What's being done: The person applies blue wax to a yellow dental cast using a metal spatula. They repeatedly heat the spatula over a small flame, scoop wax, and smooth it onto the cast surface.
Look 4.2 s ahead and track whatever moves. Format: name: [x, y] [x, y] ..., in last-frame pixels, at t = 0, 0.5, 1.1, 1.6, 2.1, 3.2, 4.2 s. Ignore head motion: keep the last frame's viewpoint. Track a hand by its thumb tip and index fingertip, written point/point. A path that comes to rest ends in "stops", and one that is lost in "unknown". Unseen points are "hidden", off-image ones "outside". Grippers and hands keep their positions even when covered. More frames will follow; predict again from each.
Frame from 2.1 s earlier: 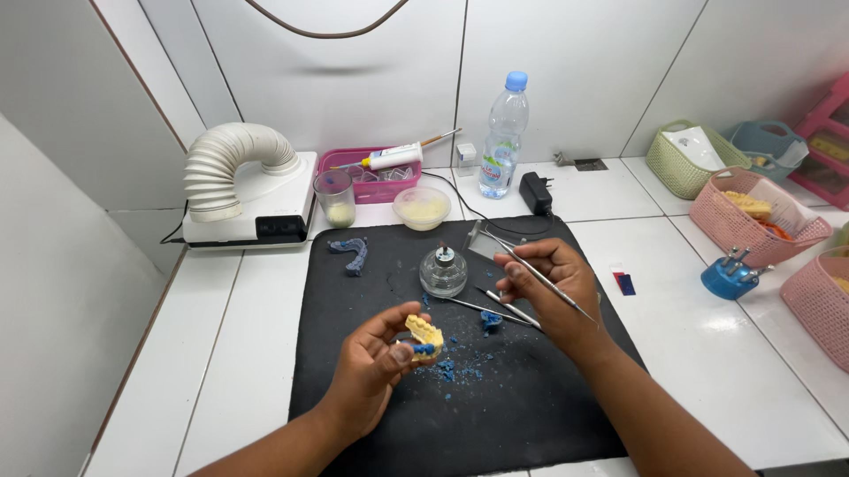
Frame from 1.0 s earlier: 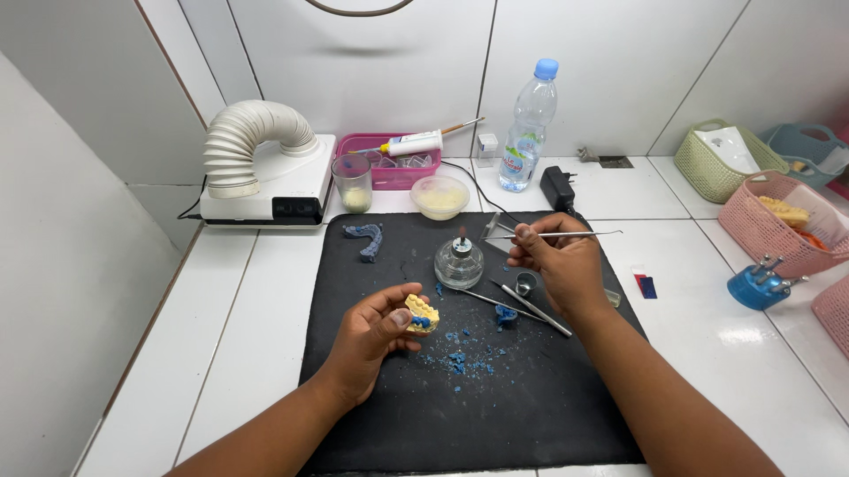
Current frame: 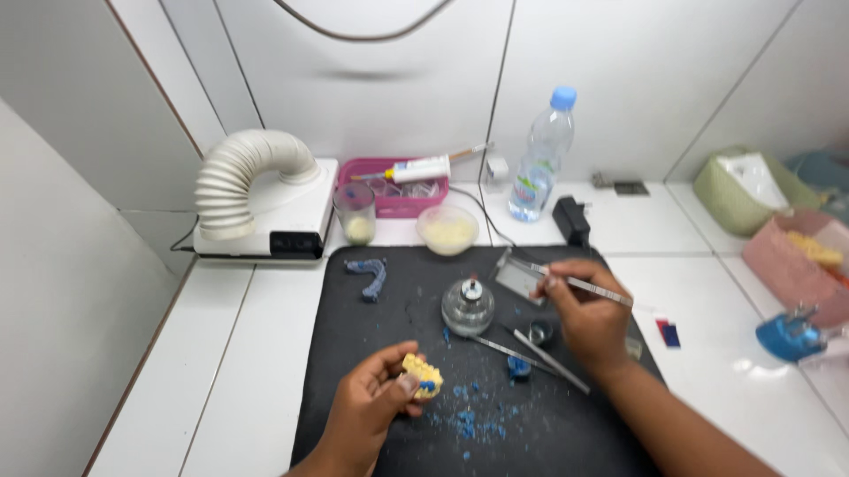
yellow dental cast with blue wax: [422, 378] [411, 360] [415, 362] [434, 360] [441, 325] [440, 343] [436, 321]
double-ended metal wax spatula: [572, 281] [577, 275] [583, 257] [557, 249] [587, 219] [533, 269] [540, 286]
left hand: [411, 377]/[414, 352] [400, 352]/[409, 335] [402, 358]/[409, 339] [425, 360]/[428, 333] [428, 335]/[434, 295] [423, 352]/[435, 313] [419, 325]/[429, 296]
right hand: [549, 280]/[547, 273] [545, 267]/[544, 261] [550, 253]/[551, 248] [527, 254]/[530, 249] [559, 221]/[563, 216] [505, 276]/[509, 271] [503, 287]/[506, 280]

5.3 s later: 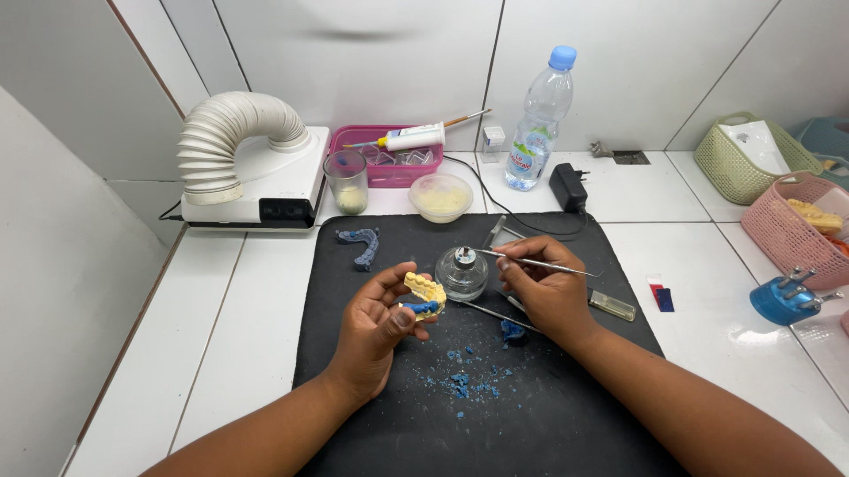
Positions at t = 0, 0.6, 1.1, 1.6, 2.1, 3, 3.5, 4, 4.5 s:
yellow dental cast with blue wax: [424, 297] [422, 297] [423, 302] [399, 315] [403, 321] stops
double-ended metal wax spatula: [535, 262] [534, 264] [556, 272] [550, 344] [545, 341] [551, 336] [538, 320] [541, 335] [542, 336]
left hand: [409, 310]/[414, 267] [409, 315]/[410, 269] [409, 319]/[409, 271] [391, 328]/[390, 287] [391, 338]/[393, 291] [394, 345]/[396, 293] stops
right hand: [502, 264]/[507, 257] [502, 265]/[507, 259] [525, 280]/[529, 276] [515, 349]/[519, 345] [514, 347]/[519, 344] [518, 338]/[523, 333] [510, 324]/[516, 320] [509, 342]/[516, 339] [511, 343]/[518, 339]

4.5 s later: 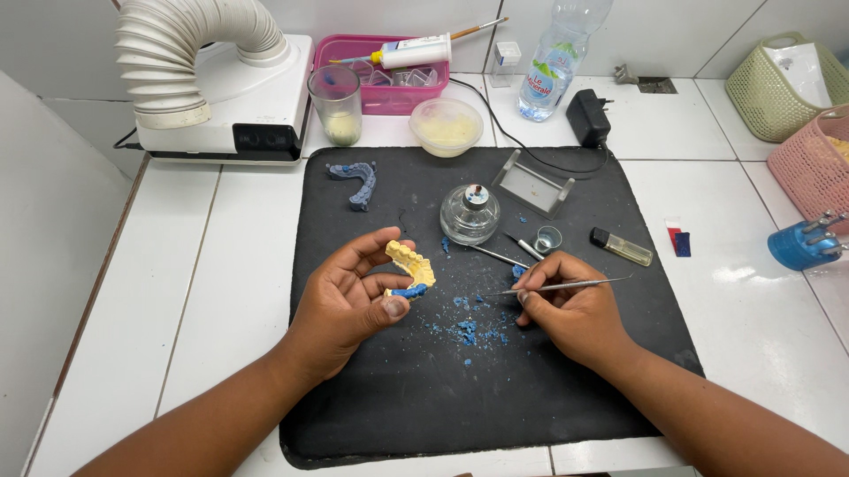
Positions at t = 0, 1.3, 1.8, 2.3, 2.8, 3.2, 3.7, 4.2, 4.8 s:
right hand: [522, 292]/[531, 289] [521, 292]/[531, 288] [521, 293]/[530, 289] [532, 292]/[542, 287] [534, 298]/[538, 291] [536, 293]/[539, 289] [542, 299]/[548, 293] [525, 291]/[534, 288] [536, 289]/[544, 284]

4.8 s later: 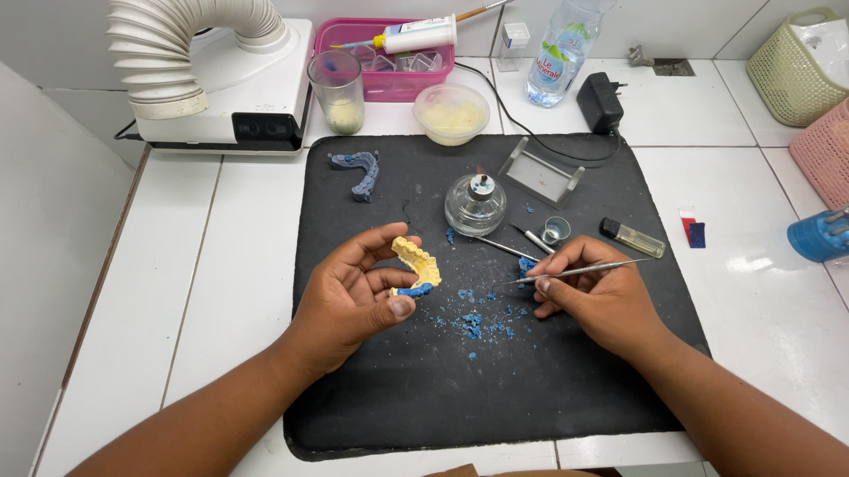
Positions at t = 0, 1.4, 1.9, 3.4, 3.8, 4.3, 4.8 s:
yellow dental cast with blue wax: [417, 266] [429, 272] [424, 269] [443, 307] stops
double-ended metal wax spatula: [574, 272] [570, 175] [572, 177] [578, 329] [586, 340] stops
left hand: [409, 300]/[405, 229] [418, 301]/[415, 236] [407, 292]/[407, 233] [409, 320]/[437, 269] [411, 331]/[439, 271] stops
right hand: [544, 281]/[553, 276] [531, 177]/[540, 172] [536, 178]/[544, 171] [527, 332]/[553, 323] [527, 342]/[552, 336] stops

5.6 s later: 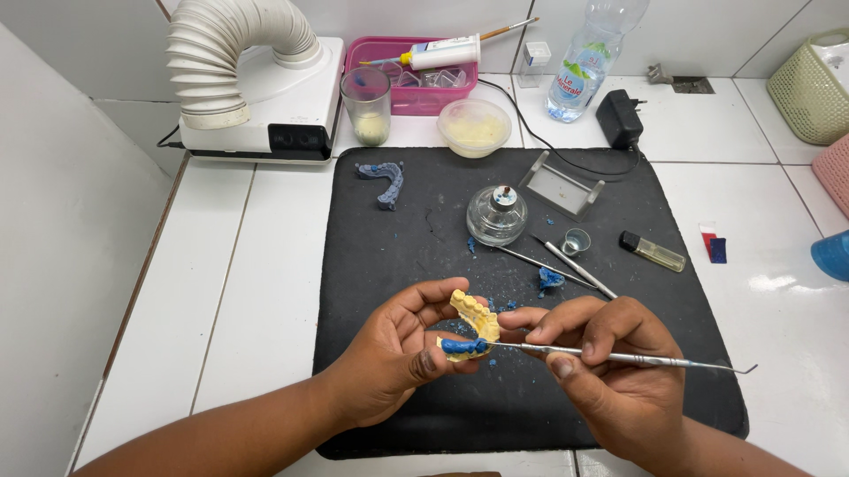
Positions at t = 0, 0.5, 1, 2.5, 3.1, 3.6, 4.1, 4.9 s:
yellow dental cast with blue wax: [472, 326] [461, 312] [462, 319] [458, 302] [454, 303] [458, 311] [467, 326] [449, 303]
double-ended metal wax spatula: [618, 356] [651, 318] [654, 287] [593, 215] [592, 216] [592, 215] [594, 216] [590, 243]
left hand: [439, 342]/[464, 285] [448, 361]/[436, 267] [437, 362]/[438, 270] [435, 328]/[441, 258] [430, 316]/[439, 264] [439, 336]/[441, 271] [460, 385]/[440, 290] [448, 353]/[426, 269]
right hand: [561, 359]/[587, 353] [604, 312]/[631, 308] [605, 281]/[629, 269] [552, 205]/[566, 203] [553, 206]/[568, 203] [551, 206]/[567, 204] [556, 204]/[570, 204] [547, 257]/[566, 247]

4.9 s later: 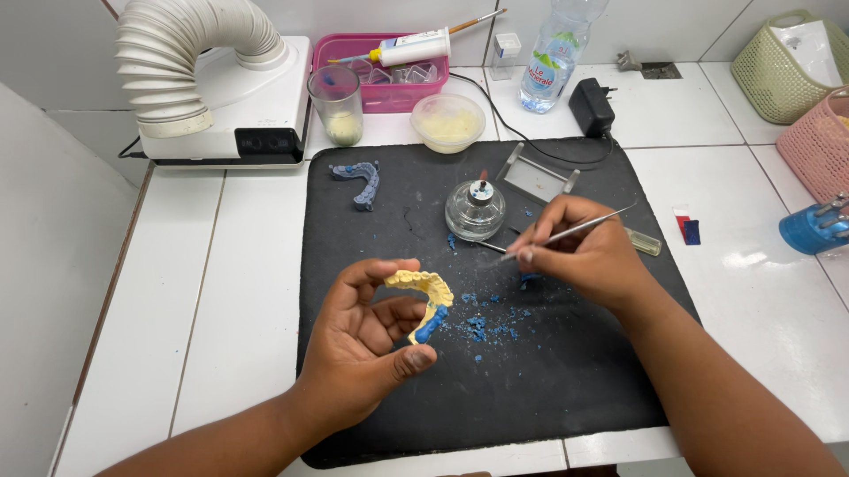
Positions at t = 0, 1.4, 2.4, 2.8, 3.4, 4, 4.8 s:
yellow dental cast with blue wax: [426, 302] [428, 302] [433, 305] [435, 306] [437, 309] [444, 309] [450, 313]
double-ended metal wax spatula: [564, 235] [541, 269] [540, 270] [557, 265] [582, 260] [591, 205] [553, 202]
left hand: [427, 353]/[401, 269] [424, 348]/[406, 270] [426, 350]/[410, 270] [426, 351]/[413, 271] [430, 357]/[413, 275] [435, 356]/[420, 274] [439, 357]/[430, 275]
right hand: [523, 250]/[541, 240] [512, 297]/[526, 285] [509, 300]/[523, 289] [525, 294]/[540, 284] [539, 286]/[559, 277] [551, 195]/[570, 194] [510, 195]/[522, 192]

